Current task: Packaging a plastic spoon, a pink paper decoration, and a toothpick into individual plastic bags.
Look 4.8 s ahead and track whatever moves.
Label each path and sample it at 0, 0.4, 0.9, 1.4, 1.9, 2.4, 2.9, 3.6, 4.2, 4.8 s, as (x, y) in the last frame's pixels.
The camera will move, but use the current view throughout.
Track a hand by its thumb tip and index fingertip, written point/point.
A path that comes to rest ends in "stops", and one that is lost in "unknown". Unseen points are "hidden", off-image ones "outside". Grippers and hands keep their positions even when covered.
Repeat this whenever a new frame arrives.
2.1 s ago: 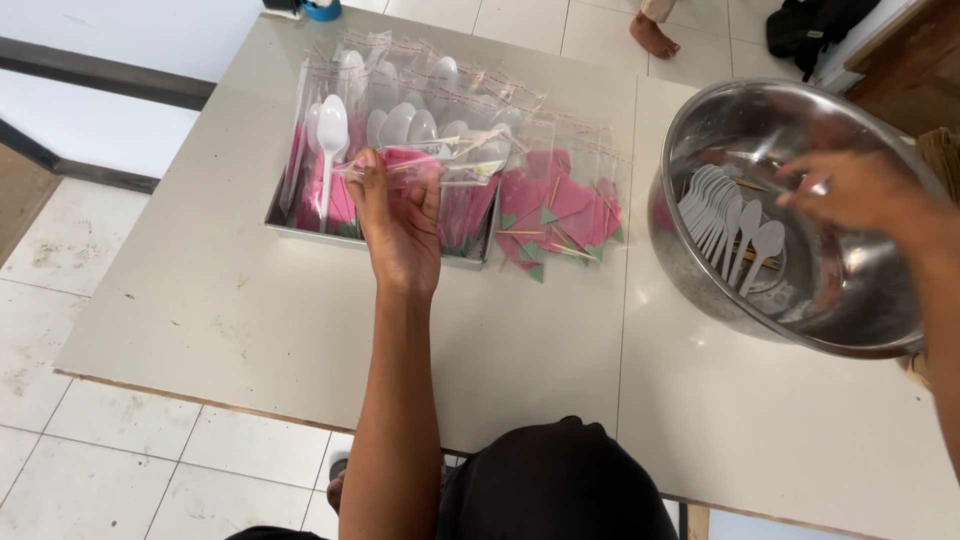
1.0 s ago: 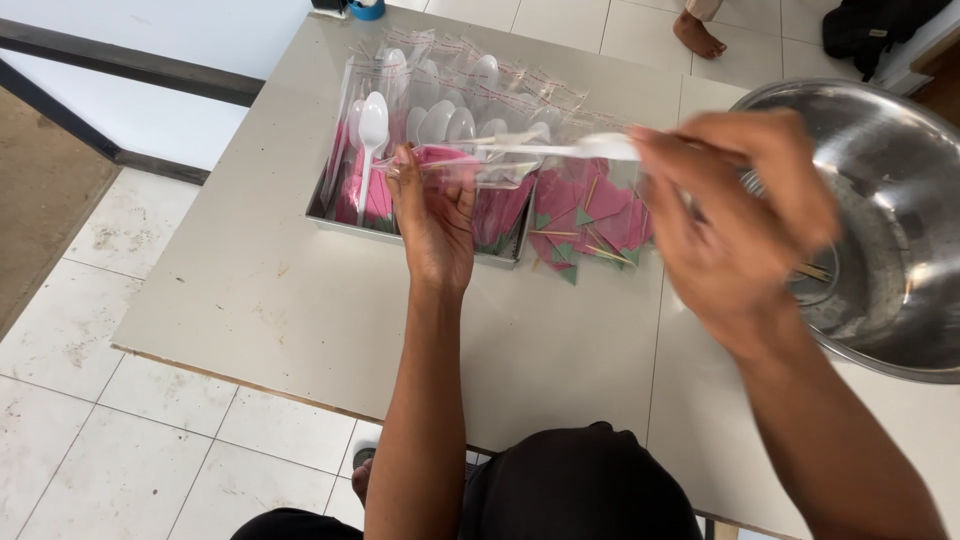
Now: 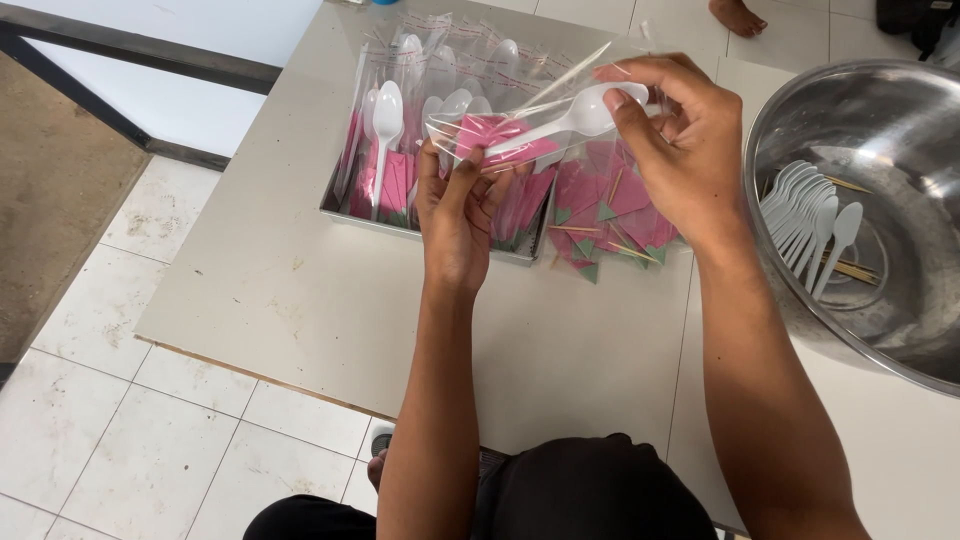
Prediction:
clear bag with pink decoration: (537, 125) (575, 128) (560, 121) (570, 117) (573, 115) (541, 150) (556, 152) hidden hidden hidden
white plastic spoon: (574, 120) (595, 123) (575, 103) (579, 113) (572, 117) (565, 133) (558, 146) hidden hidden hidden
clear bag with pink decoration: hidden hidden hidden hidden hidden hidden (625, 174) (550, 191) (559, 220) (553, 230)
left hand: (478, 155)/(461, 152) (465, 150)/(476, 157) (500, 154)/(481, 136) (515, 161)/(494, 142) (515, 162)/(500, 127) (519, 191)/(531, 153) (518, 171)/(526, 144) (524, 162)/(533, 147) (537, 169)/(542, 152) (544, 178)/(539, 177)
right hand: (614, 93)/(602, 74) (641, 76)/(635, 69) (630, 72)/(651, 56) (616, 88)/(627, 65) (614, 85)/(644, 80) (558, 141)/(552, 107) (637, 168)/(636, 142) (537, 198)/(513, 140) (554, 165)/(544, 137) (540, 172)/(525, 142)

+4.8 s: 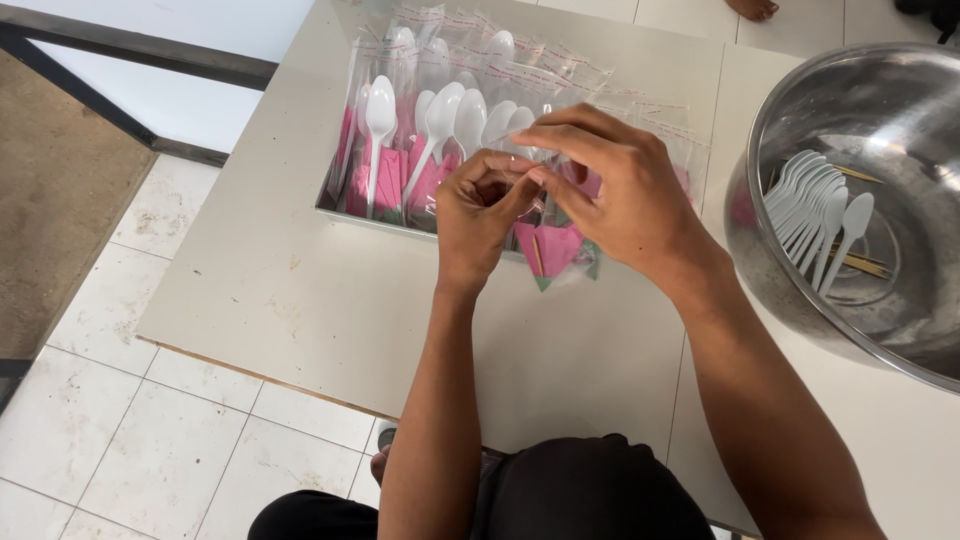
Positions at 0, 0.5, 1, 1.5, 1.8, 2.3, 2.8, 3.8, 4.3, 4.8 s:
clear bag with pink decoration: (547, 228) (529, 203) (560, 210) (541, 207) (541, 208) (569, 166) (559, 130) (469, 143) (470, 147) (464, 130)
white plastic spoon: (849, 235) (849, 235) (849, 235) (849, 235) (849, 235) (849, 235) (849, 235) (849, 235) (862, 251) (845, 132)
left hand: (538, 174)/(533, 173) (545, 168)/(494, 127) (552, 179)/(551, 139) (542, 176)/(538, 160) (543, 178)/(541, 159) (533, 162)/(525, 158) (423, 148)/(413, 96) (399, 146)/(394, 129) (395, 151)/(392, 130) (387, 151)/(408, 130)
right hand: (533, 168)/(516, 138) (569, 128)/(565, 125) (574, 110)/(556, 119) (550, 146)/(551, 104) (539, 177)/(567, 109) (604, 123)/(621, 114) (578, 182)/(530, 138) (830, 147)/(821, 118) (889, 195)/(889, 201) outside

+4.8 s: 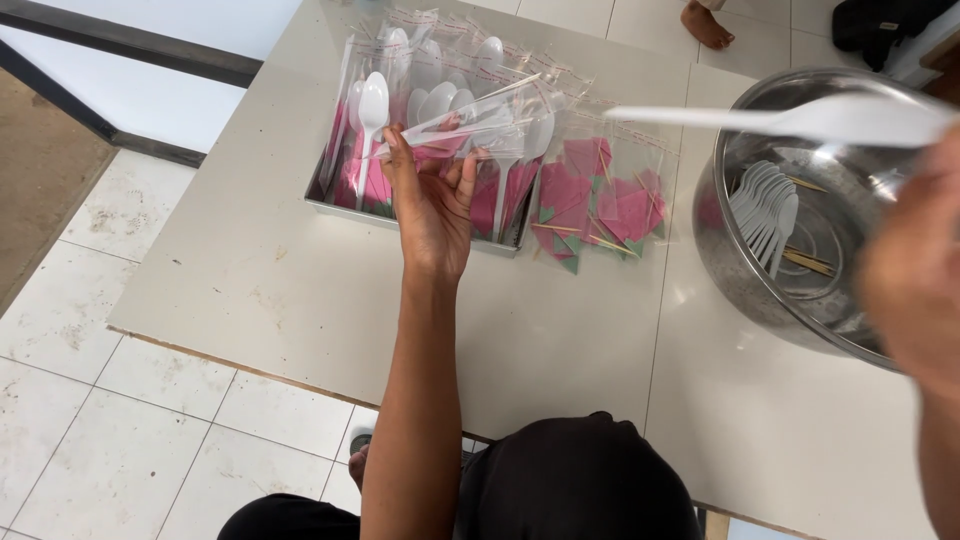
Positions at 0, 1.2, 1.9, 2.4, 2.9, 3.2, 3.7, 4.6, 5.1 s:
clear bag with pink decoration: (458, 123) (469, 111) (486, 100) (511, 110) (460, 86) (458, 96) (486, 107) (452, 137) (448, 134)
white plastic spoon: (795, 121) (457, 134) (483, 103) (511, 116) (470, 79) (462, 89) (496, 111) (457, 130) (449, 128)
wooden toothpick: hidden (801, 261) (843, 119) (639, 52) (637, 119) (589, 274) (837, 187) (848, 225) (848, 225)
left hand: (386, 137)/(401, 122) (393, 152)/(423, 134) (411, 137)/(439, 151) (429, 140)/(451, 152) (411, 144)/(421, 139) (401, 139)/(420, 143) (417, 138)/(414, 142) (451, 168)/(465, 147) (479, 162)/(490, 147)
right hand: (923, 202)/(949, 165) (817, 267)/(815, 261) (871, 118)/(858, 114) (677, 21)/(676, 47) (670, 131)/(658, 129) (615, 260)/(603, 262) (781, 204)/(773, 198) (597, 251)/(586, 212) (594, 234)/(604, 224)

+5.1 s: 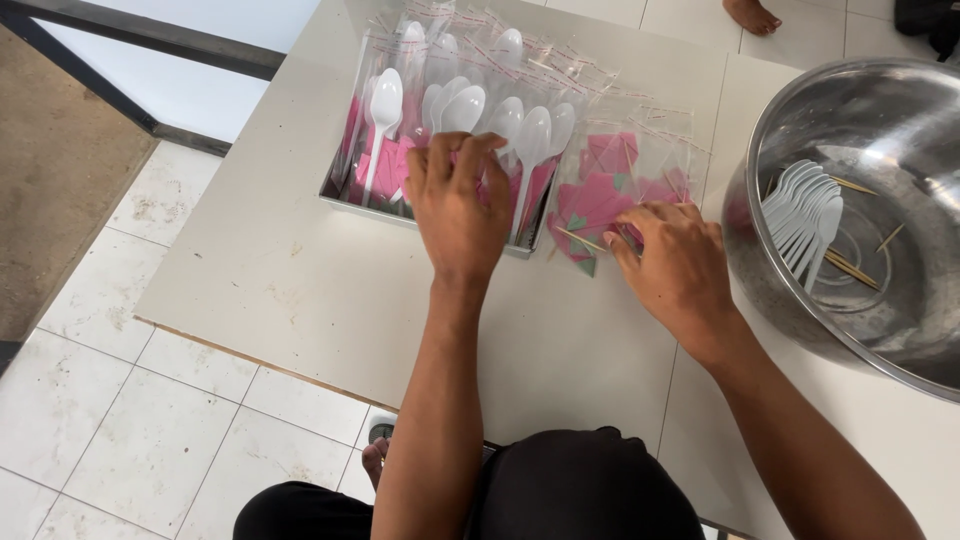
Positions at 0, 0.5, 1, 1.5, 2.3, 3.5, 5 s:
clear bag with pink decoration: (588, 202) (602, 191) (568, 215) (557, 246) (563, 251) (652, 163) (568, 194)
left hand: (488, 162)/(499, 148) (549, 177)/(564, 172) (548, 166)/(563, 168) (569, 185)/(568, 186) (596, 220)/(588, 209) (548, 159)/(547, 155) (526, 175)/(489, 89)
right hand: (609, 237)/(621, 227) (599, 233)/(611, 211) (567, 273)/(547, 245) (592, 240)/(589, 203) (595, 212)/(609, 183) (678, 191)/(664, 191) (590, 263)/(563, 200)

